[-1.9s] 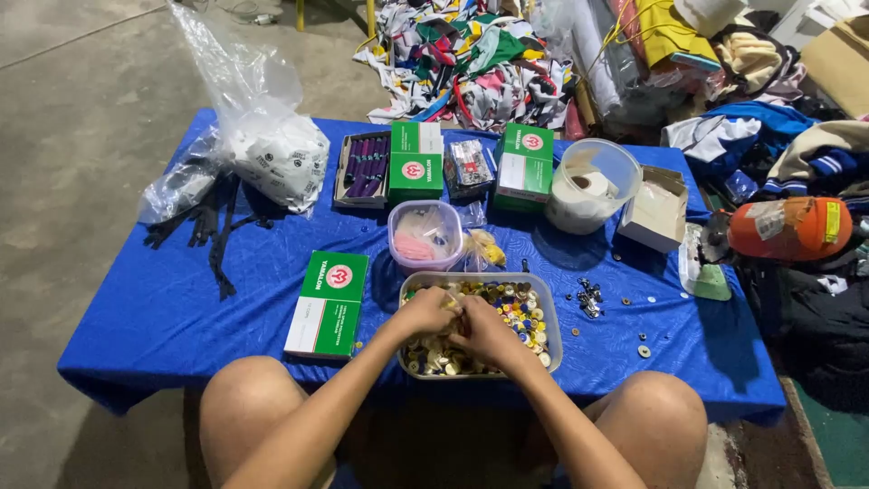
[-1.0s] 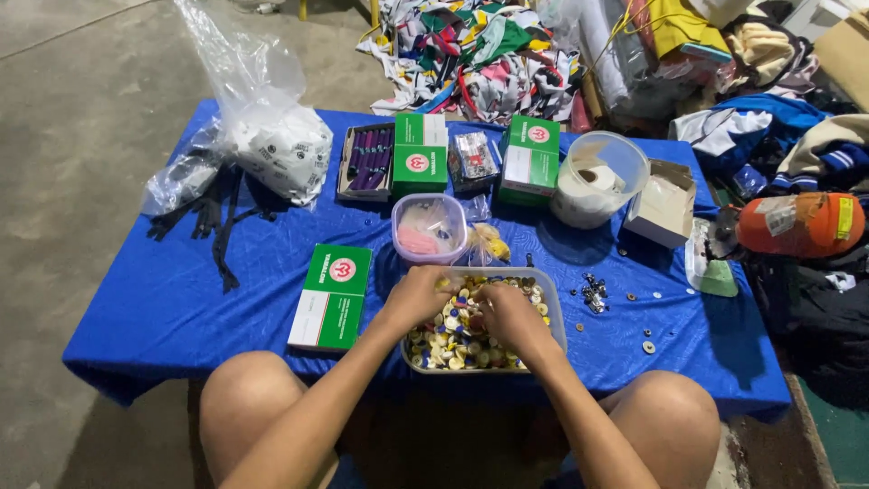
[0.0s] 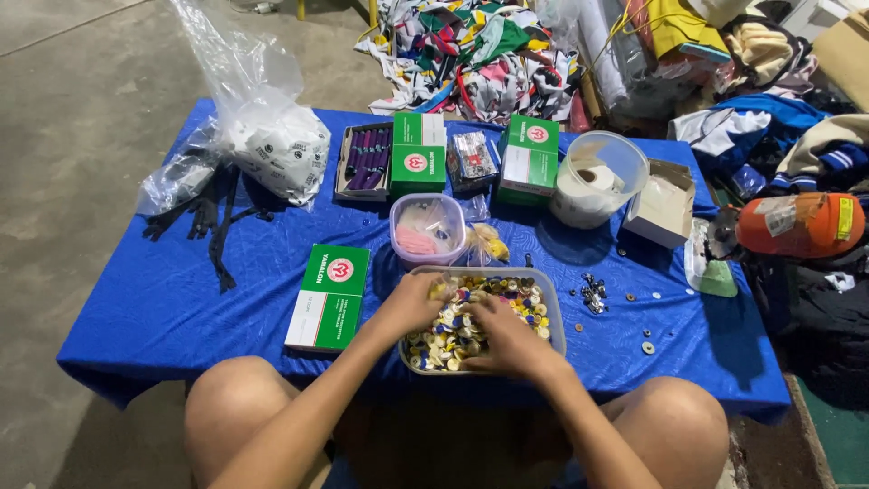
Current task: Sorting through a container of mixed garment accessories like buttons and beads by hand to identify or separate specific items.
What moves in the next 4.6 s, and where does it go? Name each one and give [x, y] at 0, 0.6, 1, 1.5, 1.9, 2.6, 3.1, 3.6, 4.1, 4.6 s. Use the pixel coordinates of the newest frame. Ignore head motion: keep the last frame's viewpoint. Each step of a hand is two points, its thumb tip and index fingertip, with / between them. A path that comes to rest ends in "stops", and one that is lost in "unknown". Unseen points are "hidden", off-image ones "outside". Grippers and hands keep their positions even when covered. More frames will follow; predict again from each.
small clear plastic bag of yellow buttons: [443, 289] [444, 280] [450, 303] [454, 304] [456, 310] [450, 301] [448, 303] [445, 287] stops
left hand: [451, 304]/[456, 295] [454, 283]/[456, 280] [454, 314]/[459, 308] [444, 315]/[452, 302] [448, 321]/[450, 308] [446, 315]/[447, 295] [454, 320]/[447, 298] [460, 300]/[459, 287] [452, 296]/[455, 292] [452, 294]/[450, 294]
right hand: [463, 367]/[461, 308] [483, 312]/[481, 296] [486, 329]/[485, 324] [483, 326]/[482, 315] [469, 332]/[472, 319] [465, 321]/[465, 307] [458, 325]/[457, 314] [469, 308]/[465, 295] [471, 288]/[472, 295] [470, 299]/[463, 293]

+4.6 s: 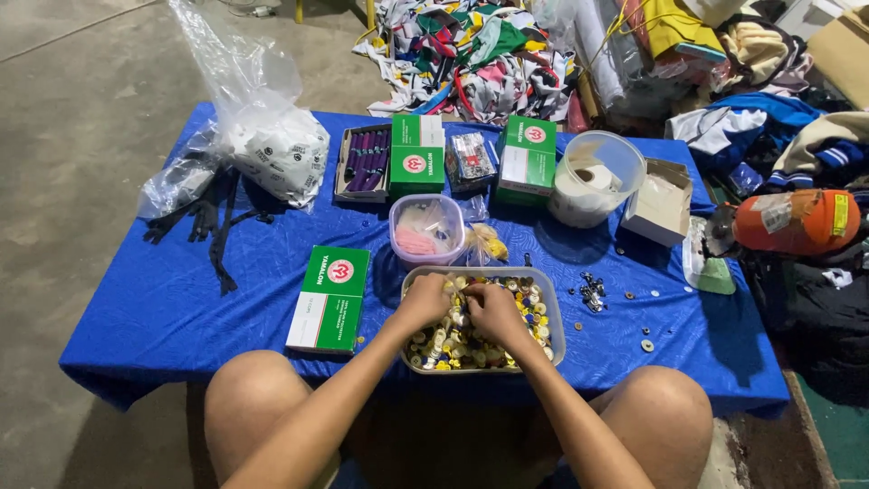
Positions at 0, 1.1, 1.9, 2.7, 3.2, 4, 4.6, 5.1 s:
small clear plastic bag of yellow buttons: [449, 288] [444, 281] [437, 273] [447, 280] [461, 290] [436, 273] [449, 272] [451, 297]
left hand: [451, 293]/[449, 293] [463, 296]/[461, 290] [453, 277]/[459, 275] [471, 292]/[477, 277] [477, 294]/[481, 294] [444, 277]/[448, 271] [448, 284]/[451, 274] [453, 313]/[456, 299]
right hand: [469, 298]/[462, 292] [458, 295]/[461, 282] [475, 292]/[473, 279] [469, 280]/[469, 279] [471, 284]/[467, 282] [439, 332]/[449, 302] [434, 340]/[437, 322] [476, 319]/[471, 298]

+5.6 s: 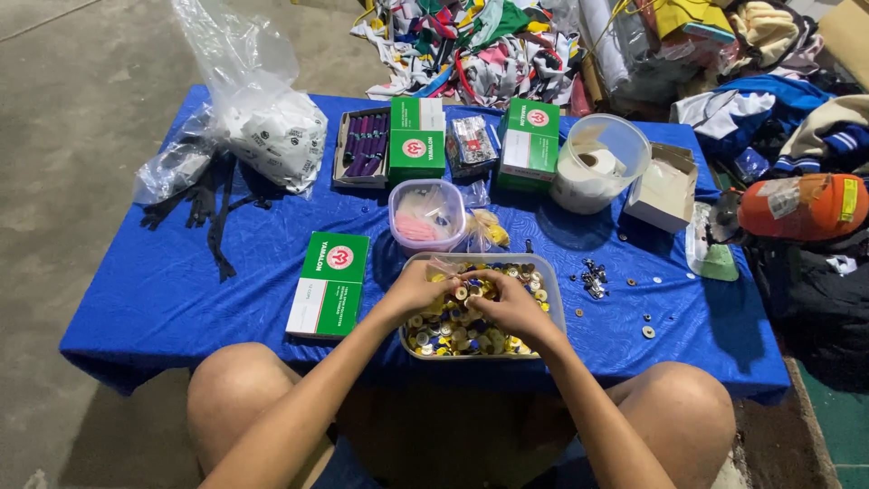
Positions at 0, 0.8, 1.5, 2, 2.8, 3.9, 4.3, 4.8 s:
left hand: [465, 284]/[461, 276] [469, 277]/[459, 273] [473, 280]/[458, 282] [466, 280]/[458, 282] [459, 273]/[454, 277] [464, 262]/[462, 272] stops
right hand: [469, 301]/[461, 272] [478, 289]/[466, 271] [474, 281]/[467, 264] [469, 279]/[461, 266] [473, 278]/[464, 268] [464, 289]/[463, 277] [471, 278]/[467, 269] [473, 271]/[468, 265]

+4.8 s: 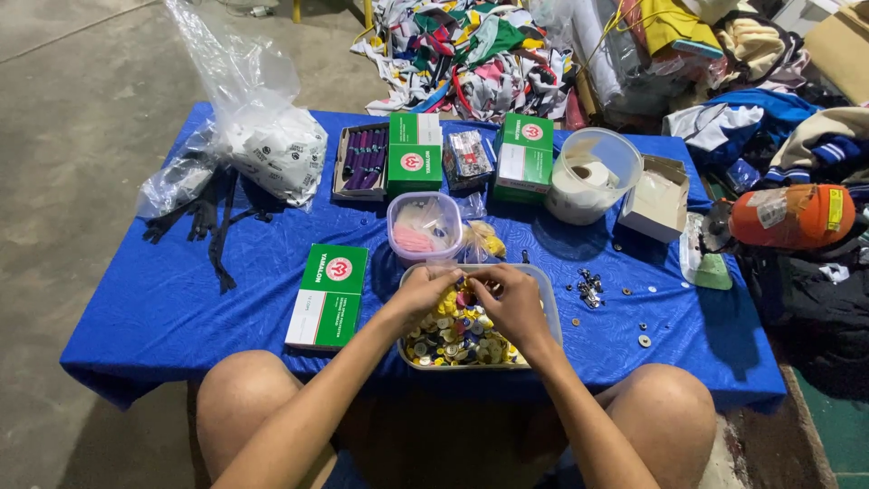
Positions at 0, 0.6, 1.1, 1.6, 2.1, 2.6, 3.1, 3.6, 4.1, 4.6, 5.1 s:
small clear plastic bag of yellow buttons: [447, 296] [447, 294] [450, 294] [448, 294] [452, 293] [448, 289] [447, 290] [451, 282] [472, 293] stops
left hand: [460, 276]/[458, 278] [457, 275]/[455, 278] [462, 282]/[459, 283] [473, 288]/[471, 280] [476, 297]/[475, 282] [458, 271]/[461, 266] [468, 280]/[464, 268] [470, 295]/[470, 286] [493, 303]/[476, 293] stops
right hand: [471, 282]/[466, 276] [468, 295]/[470, 285] [465, 293]/[465, 277] [463, 297]/[462, 284] [462, 300]/[465, 286] [488, 266]/[489, 261] [465, 284]/[461, 273] [513, 267]/[509, 271] [534, 244]/[503, 246] [495, 259]/[461, 252] [515, 263]/[477, 241]

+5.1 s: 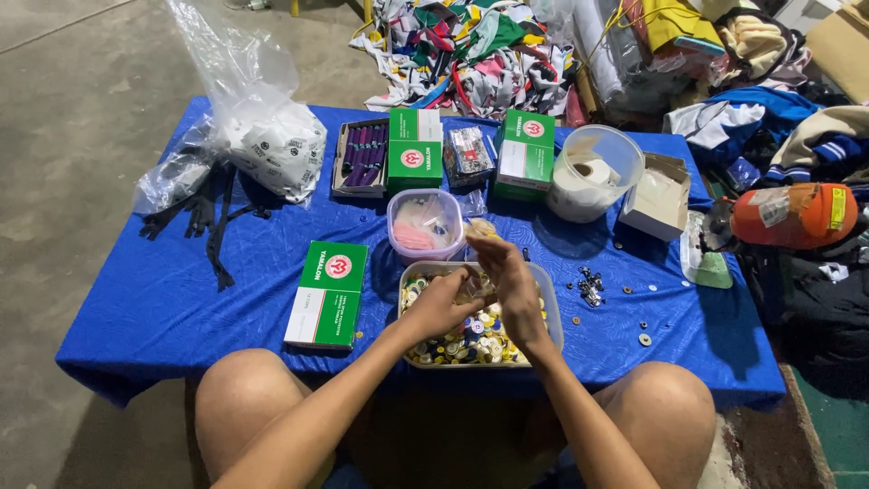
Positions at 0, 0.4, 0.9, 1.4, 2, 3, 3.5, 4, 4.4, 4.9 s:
small clear plastic bag of yellow buttons: [475, 285] [465, 281] [446, 276] [441, 272] [448, 285] [427, 278] [447, 284] [455, 288] [446, 288] [440, 279]
left hand: [488, 304]/[477, 292] [481, 273]/[479, 281] [463, 274]/[462, 262] [452, 270]/[459, 256] [446, 287]/[453, 282] [442, 278]/[442, 269] [452, 296]/[452, 288] [448, 296]/[455, 292] [451, 289]/[454, 286] [455, 283]/[458, 272]
right hand: [516, 260]/[478, 237] [538, 247]/[492, 251] [483, 295]/[479, 289] [458, 301]/[457, 294] [477, 281]/[469, 272] [465, 295]/[460, 289] [468, 308]/[464, 307] [470, 302]/[462, 299] [470, 289]/[462, 279] [461, 282]/[456, 271]

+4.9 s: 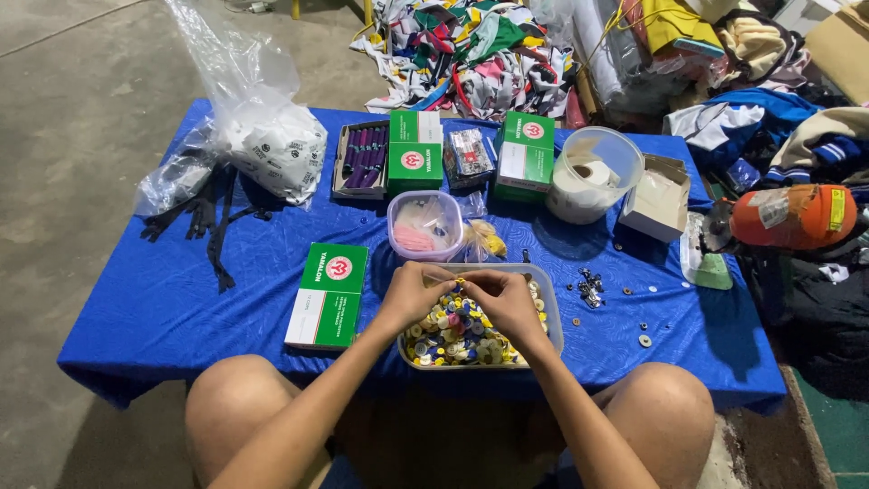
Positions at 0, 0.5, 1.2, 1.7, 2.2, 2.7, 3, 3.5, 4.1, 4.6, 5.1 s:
small clear plastic bag of yellow buttons: [440, 281] [443, 283] [438, 290] [446, 284] [435, 295] [456, 289] [463, 289] [462, 290] [468, 273] [443, 282] [445, 278]
left hand: [455, 285]/[458, 274] [458, 292]/[457, 280] [444, 279]/[447, 277] [463, 277]/[468, 269] [461, 254]/[459, 252] [473, 306]/[466, 287] [468, 308]/[483, 277] [474, 305]/[480, 272] [485, 302]/[484, 268] [451, 292]/[443, 278] [461, 282]/[451, 280]
right hand: [461, 283]/[456, 273] [462, 286]/[458, 277] [470, 277]/[467, 273] [466, 281]/[461, 271] [464, 280]/[462, 274] [460, 293]/[460, 283] [465, 289]/[460, 274] [474, 294]/[458, 273] [458, 278]/[464, 263] [497, 301]/[504, 304] [477, 303]/[468, 297]

